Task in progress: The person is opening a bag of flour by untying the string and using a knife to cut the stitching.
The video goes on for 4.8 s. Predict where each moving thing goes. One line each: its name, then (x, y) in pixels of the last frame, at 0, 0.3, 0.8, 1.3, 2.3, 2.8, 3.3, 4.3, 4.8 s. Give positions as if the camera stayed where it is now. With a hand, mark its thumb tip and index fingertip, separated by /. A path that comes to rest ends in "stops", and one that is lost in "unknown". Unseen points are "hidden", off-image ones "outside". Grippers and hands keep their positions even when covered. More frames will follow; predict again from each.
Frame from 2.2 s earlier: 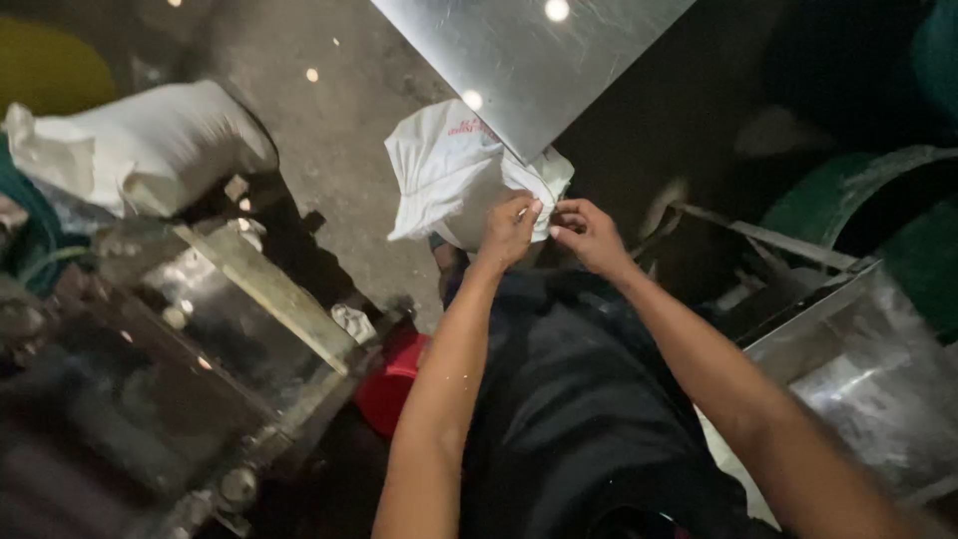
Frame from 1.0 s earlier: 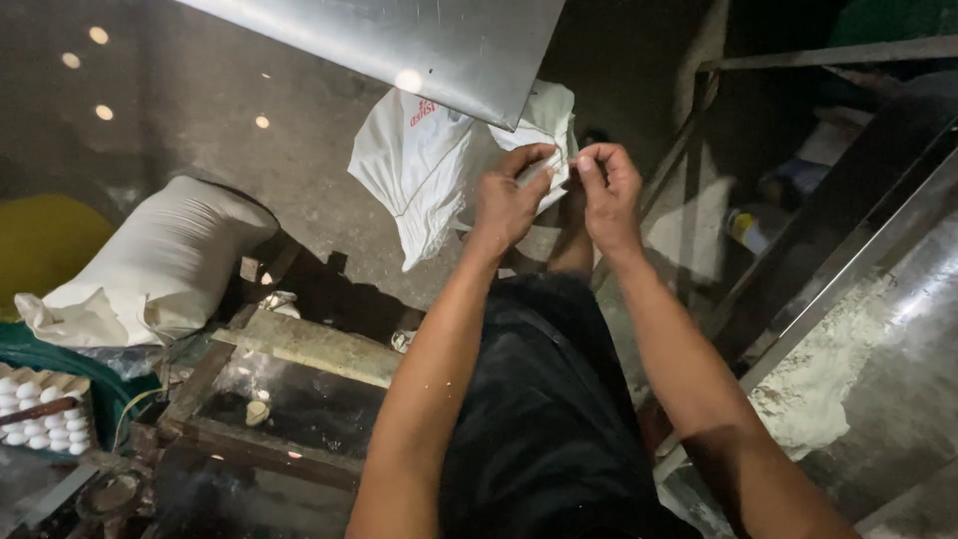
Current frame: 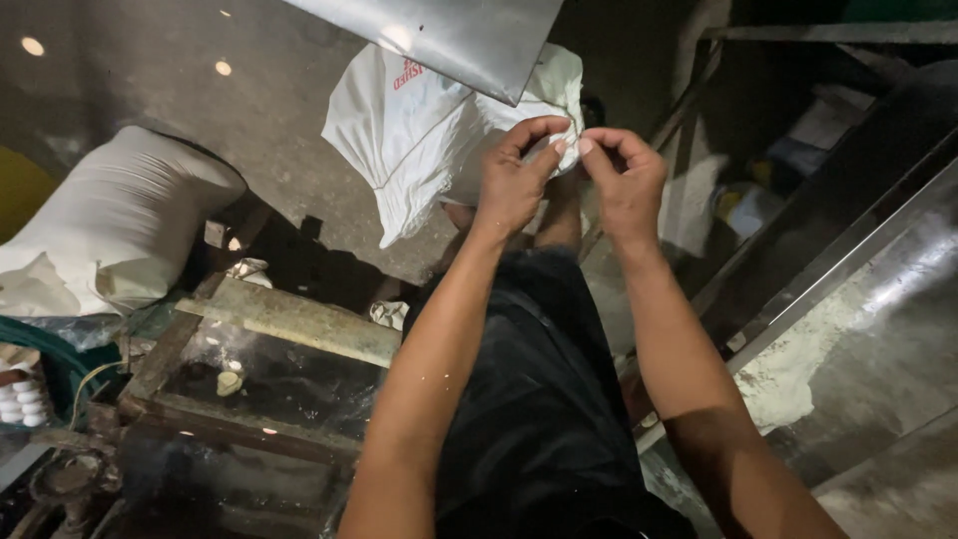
white flour sack with red and blue print: (425, 117) (426, 119) (423, 121) (428, 126) (432, 132) (432, 134) (455, 122) (483, 145) (477, 146)
left hand: (563, 146)/(564, 125) (564, 147)/(564, 128) (571, 139)/(565, 122) (565, 133)/(564, 122) (573, 148)/(566, 141) (567, 144)/(567, 140) (575, 190)/(583, 177) (560, 182)/(557, 175) (558, 178)/(553, 176)
right hand: (583, 144)/(584, 138) (591, 138)/(587, 138) (594, 126)/(588, 129) (590, 119)/(583, 124) (582, 145)/(586, 138) (582, 146)/(585, 138) (586, 183)/(592, 167) (572, 174)/(580, 159) (575, 176)/(577, 161)

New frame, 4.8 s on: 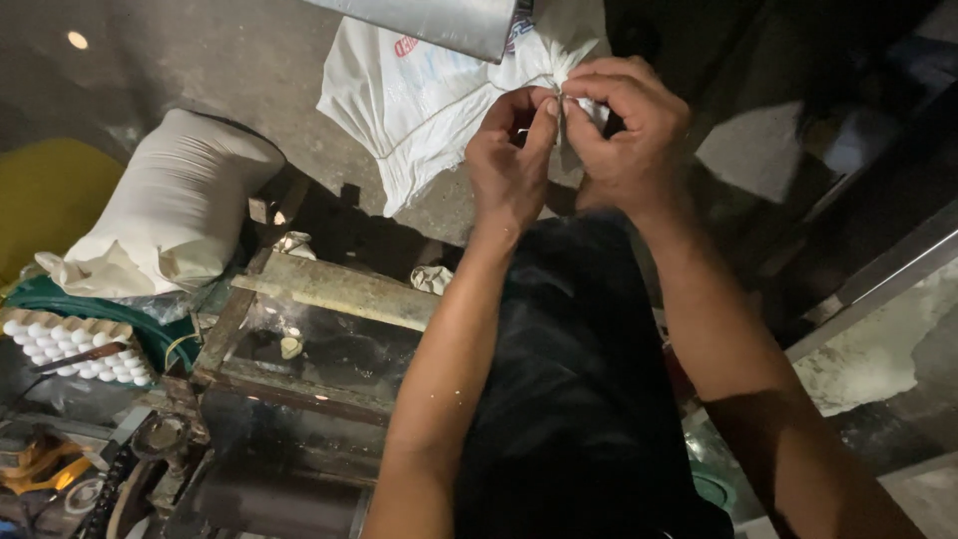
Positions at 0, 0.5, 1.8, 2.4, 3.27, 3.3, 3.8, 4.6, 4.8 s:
left hand: (553, 104)/(549, 100) (546, 108)/(539, 96) (548, 115)/(539, 104) (532, 120)/(525, 110) (548, 105)/(551, 107) stops
right hand: (570, 101)/(569, 83) (566, 91)/(573, 79) (564, 104)/(573, 96) (564, 113)/(571, 100) stops

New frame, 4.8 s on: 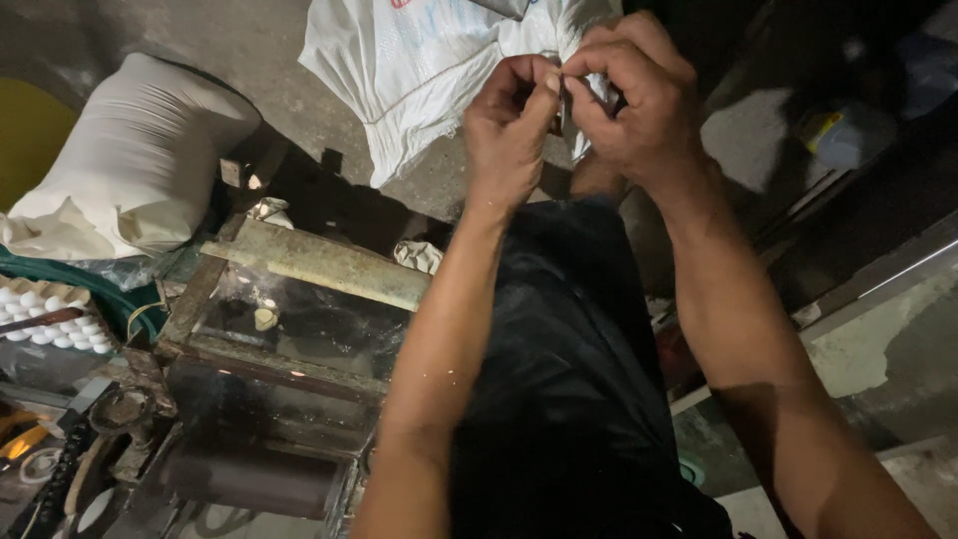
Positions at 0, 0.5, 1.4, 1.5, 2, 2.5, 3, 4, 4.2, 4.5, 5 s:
left hand: (553, 77)/(555, 74) (556, 70)/(563, 67) (573, 69)/(574, 59) (569, 64)/(573, 58) (568, 62)/(570, 59) (576, 63)/(577, 57) (577, 74)/(570, 62) (561, 69)/(563, 63) (565, 69)/(566, 60) (563, 65)/(560, 50) (562, 68)/(556, 38)
right hand: (573, 80)/(579, 71) (574, 70)/(582, 63) (592, 61)/(597, 58) (590, 61)/(595, 58) (587, 63)/(590, 56) (588, 58)/(599, 59) (595, 63)/(600, 54) (586, 61)/(591, 51) (582, 67)/(582, 46) (588, 55)/(595, 48) (595, 51)/(599, 46)

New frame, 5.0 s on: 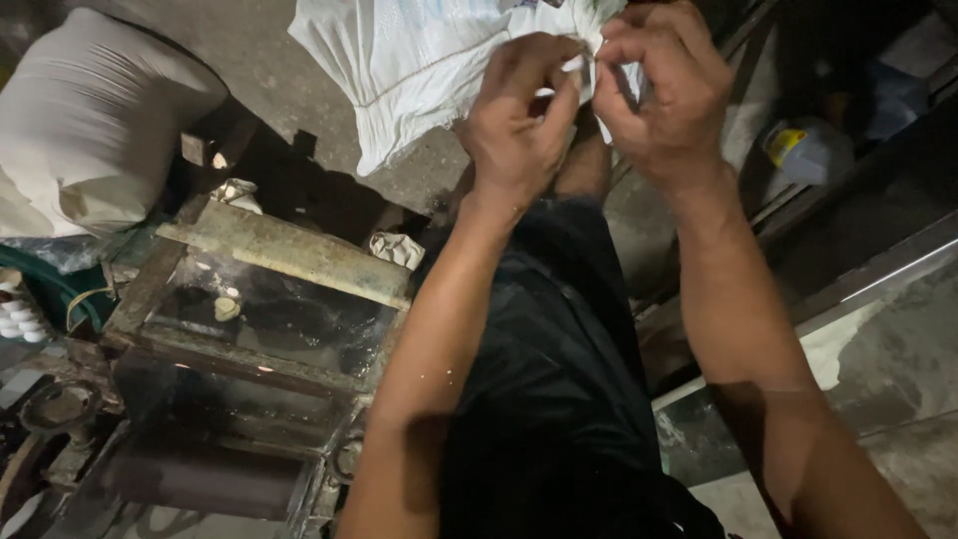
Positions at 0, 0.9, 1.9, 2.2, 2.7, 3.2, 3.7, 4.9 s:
left hand: (575, 74)/(572, 43) (569, 73)/(550, 55) (574, 68)/(578, 66) (569, 71)/(575, 70) (567, 73)/(568, 69) (572, 79)/(572, 72) (578, 77)/(577, 75) (580, 78)/(580, 83)
right hand: (607, 61)/(614, 56) (598, 68)/(609, 44) (604, 72)/(604, 54) (597, 69)/(603, 63) (591, 66)/(599, 64) (600, 60)/(602, 59) (613, 72)/(608, 62) (608, 80)/(603, 65)

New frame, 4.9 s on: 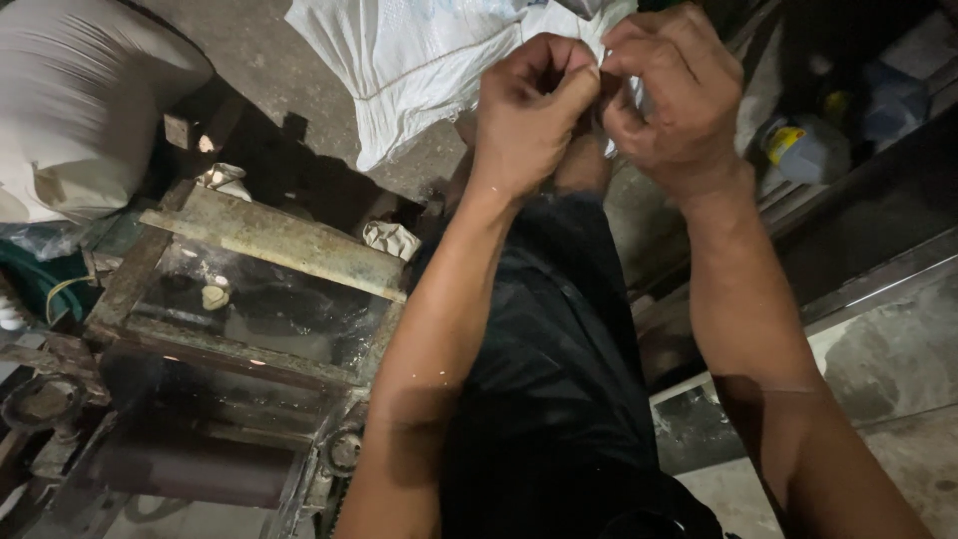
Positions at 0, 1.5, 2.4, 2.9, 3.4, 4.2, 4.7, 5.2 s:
white flour sack with red and blue print: (448, 33) (463, 29) (462, 13) (455, 8) outside outside outside outside
left hand: (593, 70)/(592, 75) (611, 77)/(608, 63) (597, 79)/(591, 66) (570, 87)/(564, 74) (590, 68)/(587, 79) (588, 73)/(598, 74) (592, 71)/(599, 75) (584, 65)/(572, 27)

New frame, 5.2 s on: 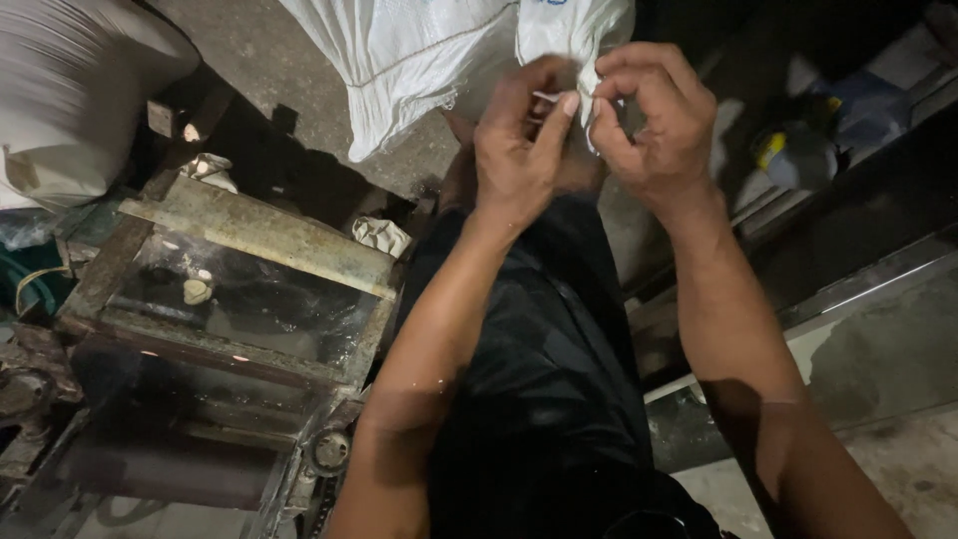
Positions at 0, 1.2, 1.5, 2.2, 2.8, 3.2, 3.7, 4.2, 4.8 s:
left hand: (571, 100)/(559, 65) (571, 97)/(568, 85) (570, 99)/(564, 88) (559, 99)/(558, 91) (565, 101)/(561, 88) (580, 114)/(576, 99) (575, 113)/(572, 100) (569, 94)/(571, 87) (594, 101)/(587, 90)
right hand: (598, 101)/(611, 95) (599, 92)/(611, 86) (594, 90)/(607, 81) (581, 115)/(606, 74) (591, 96)/(604, 74) (603, 91)/(615, 81) (602, 92)/(609, 81) (595, 91)/(606, 80) (602, 93)/(613, 86)

